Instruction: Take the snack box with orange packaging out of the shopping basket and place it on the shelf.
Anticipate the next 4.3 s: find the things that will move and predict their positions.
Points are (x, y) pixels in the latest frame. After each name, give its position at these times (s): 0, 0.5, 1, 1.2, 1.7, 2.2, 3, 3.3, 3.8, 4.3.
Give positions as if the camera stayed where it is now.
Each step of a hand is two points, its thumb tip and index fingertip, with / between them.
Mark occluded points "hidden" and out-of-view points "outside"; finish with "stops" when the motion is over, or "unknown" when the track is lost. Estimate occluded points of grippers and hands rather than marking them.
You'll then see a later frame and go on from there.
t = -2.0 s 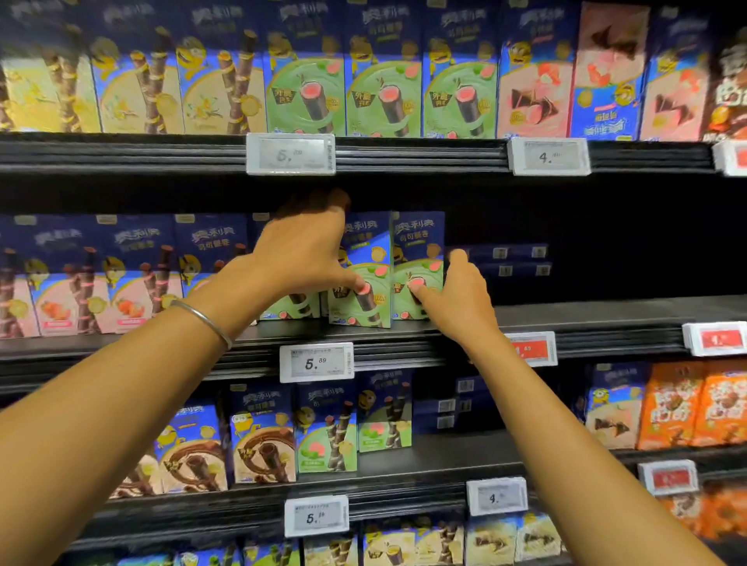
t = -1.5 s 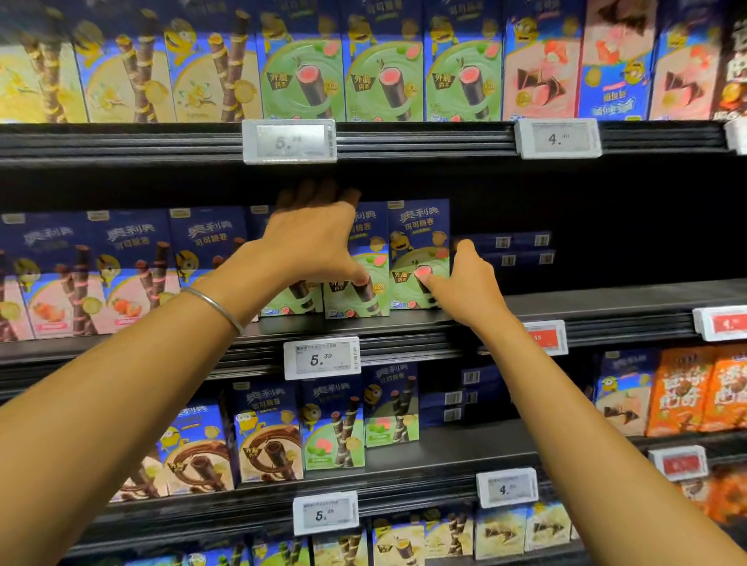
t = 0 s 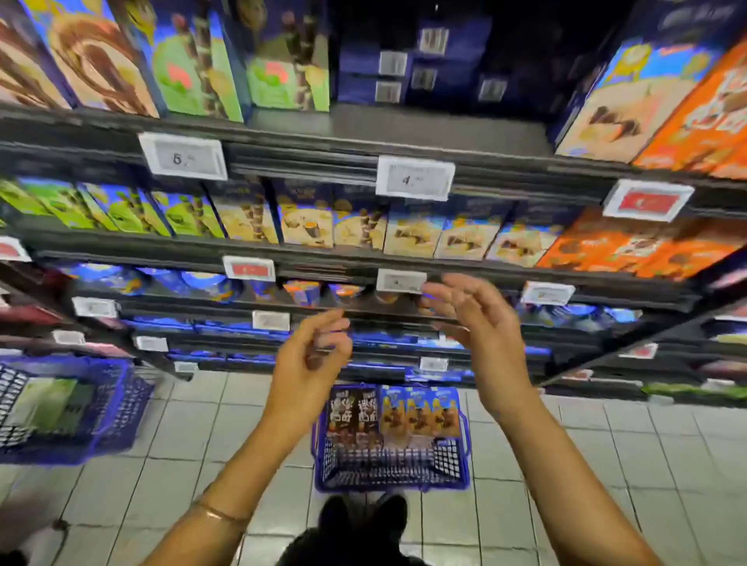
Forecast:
orange and blue snack box: (393, 413) (393, 413) (401, 425) (403, 430) hidden hidden (398, 446) (393, 446) stops
orange and blue snack box: (445, 413) (445, 413) (442, 416) (446, 419) (418, 433) (410, 436) (412, 460) (403, 453) (388, 443) (389, 444)
orange and blue snack box: (419, 413) (419, 413) (419, 413) (419, 413) (420, 410) (420, 408) (407, 420) (400, 422) (374, 407) (373, 408)
left hand: (345, 344)/(343, 317) (373, 436)/(377, 431) (410, 419)/(414, 419) (415, 412)/(415, 416) (409, 411)/(412, 406) (404, 416)/(404, 414) (379, 416)/(403, 416) (395, 419)/(397, 413) (369, 411)/(372, 402) (368, 411)/(372, 403)
right hand: (450, 290)/(442, 283) (441, 425)/(439, 425) (441, 409)/(453, 406) (446, 408)/(455, 404) (423, 419)/(420, 416) (415, 414)/(423, 411) (417, 421)/(413, 416) (409, 424)/(406, 417) (395, 413)/(404, 415) (393, 413)/(401, 404)

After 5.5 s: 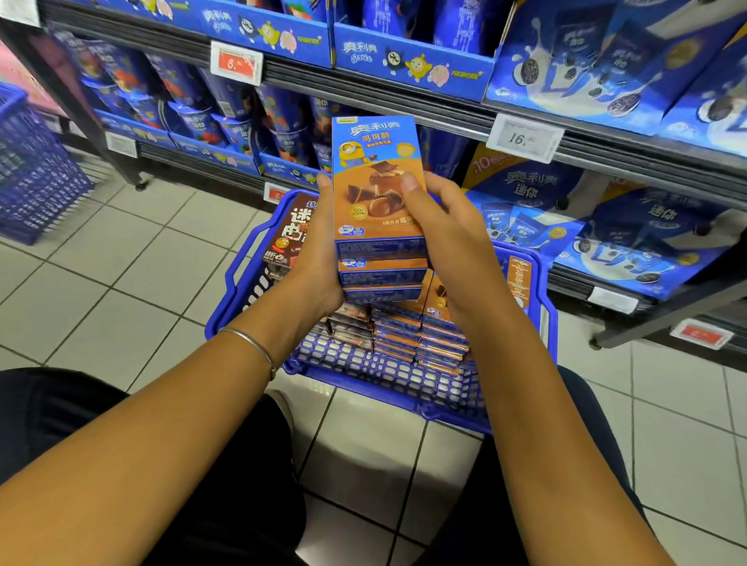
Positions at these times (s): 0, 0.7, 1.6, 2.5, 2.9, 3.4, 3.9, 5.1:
orange and blue snack box: (381, 295) (397, 292) (393, 289) (405, 294) (405, 294) (394, 295) (386, 260) hidden
orange and blue snack box: (381, 280) (397, 278) (392, 274) (405, 279) (406, 279) (398, 281) hidden hidden
orange and blue snack box: (381, 259) (399, 258) hidden hidden hidden hidden hidden hidden
orange and blue snack box: (378, 179) (404, 179) (380, 179) (398, 186) (401, 187) (396, 193) (364, 178) hidden
orange and blue snack box: (518, 286) (518, 286) hidden (503, 284) (503, 234) (479, 147) (422, 134) hidden
left hand: (325, 183)/(394, 204) (346, 160)/(399, 201) (374, 180)/(401, 185) (391, 187)/(415, 194) (398, 187)/(417, 193) (399, 186)/(419, 198) (378, 154)/(404, 168) unknown
right hand: (402, 179)/(400, 177) (419, 200)/(425, 176) (463, 198)/(454, 206) (477, 296)/(501, 269) (514, 231)/(543, 196) (513, 151)/(517, 129) (444, 153)/(447, 140) unknown

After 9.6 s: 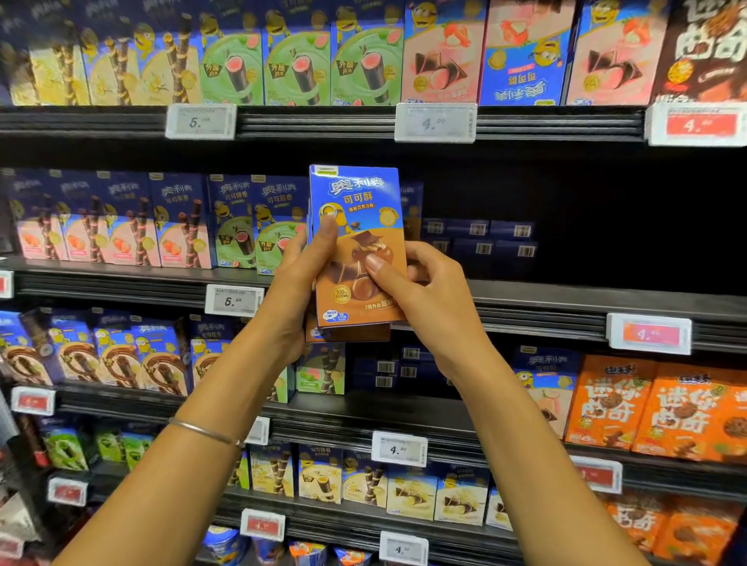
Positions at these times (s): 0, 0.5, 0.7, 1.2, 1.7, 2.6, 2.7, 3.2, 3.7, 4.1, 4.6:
orange and blue snack box: (348, 334) hidden hidden hidden hidden hidden hidden (324, 244) (348, 247) (355, 244) (365, 242)
orange and blue snack box: hidden (327, 267) (335, 263) (335, 247) (334, 240) (343, 232) (349, 230) (380, 233) (496, 223) (521, 231) (501, 226)
orange and blue snack box: (358, 246) (396, 234) (439, 218) (447, 227) (458, 227) (447, 217) stops
left hand: (344, 214)/(347, 228) (342, 224)/(336, 240) (338, 229)/(335, 238) (338, 212)/(336, 224) (335, 206)/(335, 217) (347, 196)/(344, 207) (352, 197)/(348, 203) (318, 194)/(345, 205) (323, 219)/(329, 211) (330, 215)/(334, 211) (340, 211)/(343, 209)
right hand: (369, 256)/(377, 248) (408, 247)/(409, 241) (444, 234)/(438, 233) (455, 243)/(465, 243) (473, 244)/(492, 218) (409, 201)/(409, 209) (377, 210)/(380, 213) (384, 236)/(402, 216) (496, 225)/(517, 215) (538, 242)/(547, 244) (504, 226)/(530, 215)

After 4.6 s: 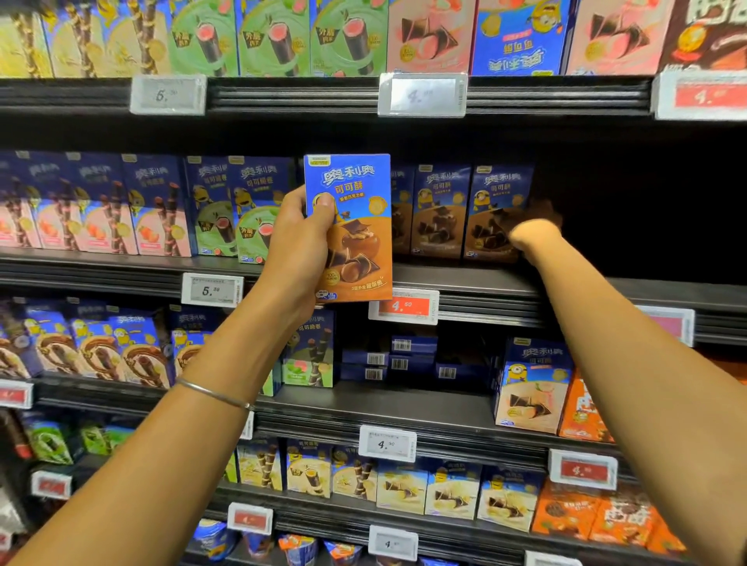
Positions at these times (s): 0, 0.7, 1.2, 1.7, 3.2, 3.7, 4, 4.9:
green and blue snack box: hidden (318, 201) (318, 201) (329, 215) (310, 218) hidden hidden hidden
orange and blue snack box: (349, 228) (391, 218) (433, 206) (402, 213) (357, 218) hidden hidden hidden
orange and blue snack box: (497, 212) (499, 196) (499, 196) (499, 196) (499, 196) hidden hidden hidden
left hand: (320, 194)/(325, 191) (366, 187)/(371, 190) (399, 189)/(375, 155) (342, 176)/(315, 169) (312, 216)/(296, 177) outside outside outside
right hand: (499, 213)/(527, 201) (454, 186)/(459, 187) (441, 213)/(459, 200) (426, 226)/(431, 230) (414, 216)/(428, 212) outside outside outside

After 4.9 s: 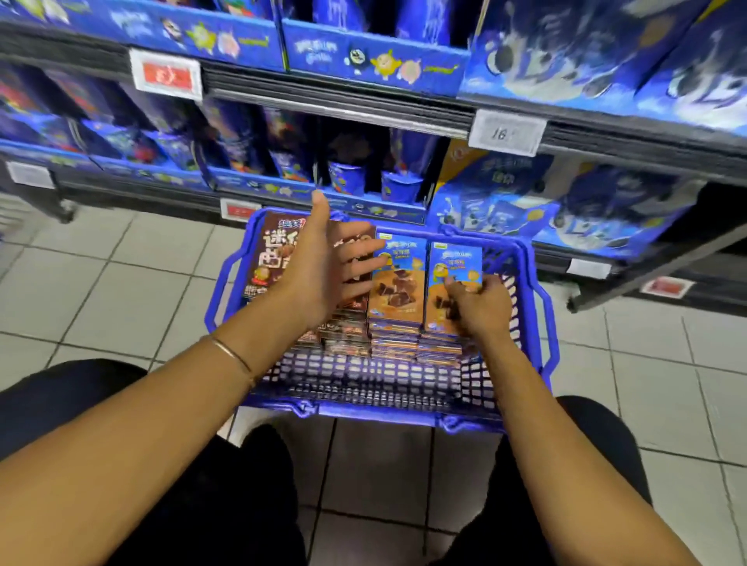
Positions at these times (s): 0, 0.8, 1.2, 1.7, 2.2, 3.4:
orange and blue snack box: (453, 288) (389, 244) (374, 219) (374, 224) (378, 237) (408, 299)
orange and blue snack box: (398, 278) (398, 278) (390, 301) (444, 253) (454, 207) (411, 226)
left hand: (312, 192)/(366, 229) (338, 187)/(407, 212) (316, 169)/(378, 186) (317, 169)/(380, 192) (331, 178)/(392, 202) (387, 174)/(430, 207)
right hand: (446, 279)/(457, 289) (432, 211)/(424, 227) (393, 282)/(406, 293) (449, 250)/(463, 248) (464, 209)/(462, 213) (446, 291)/(465, 300)

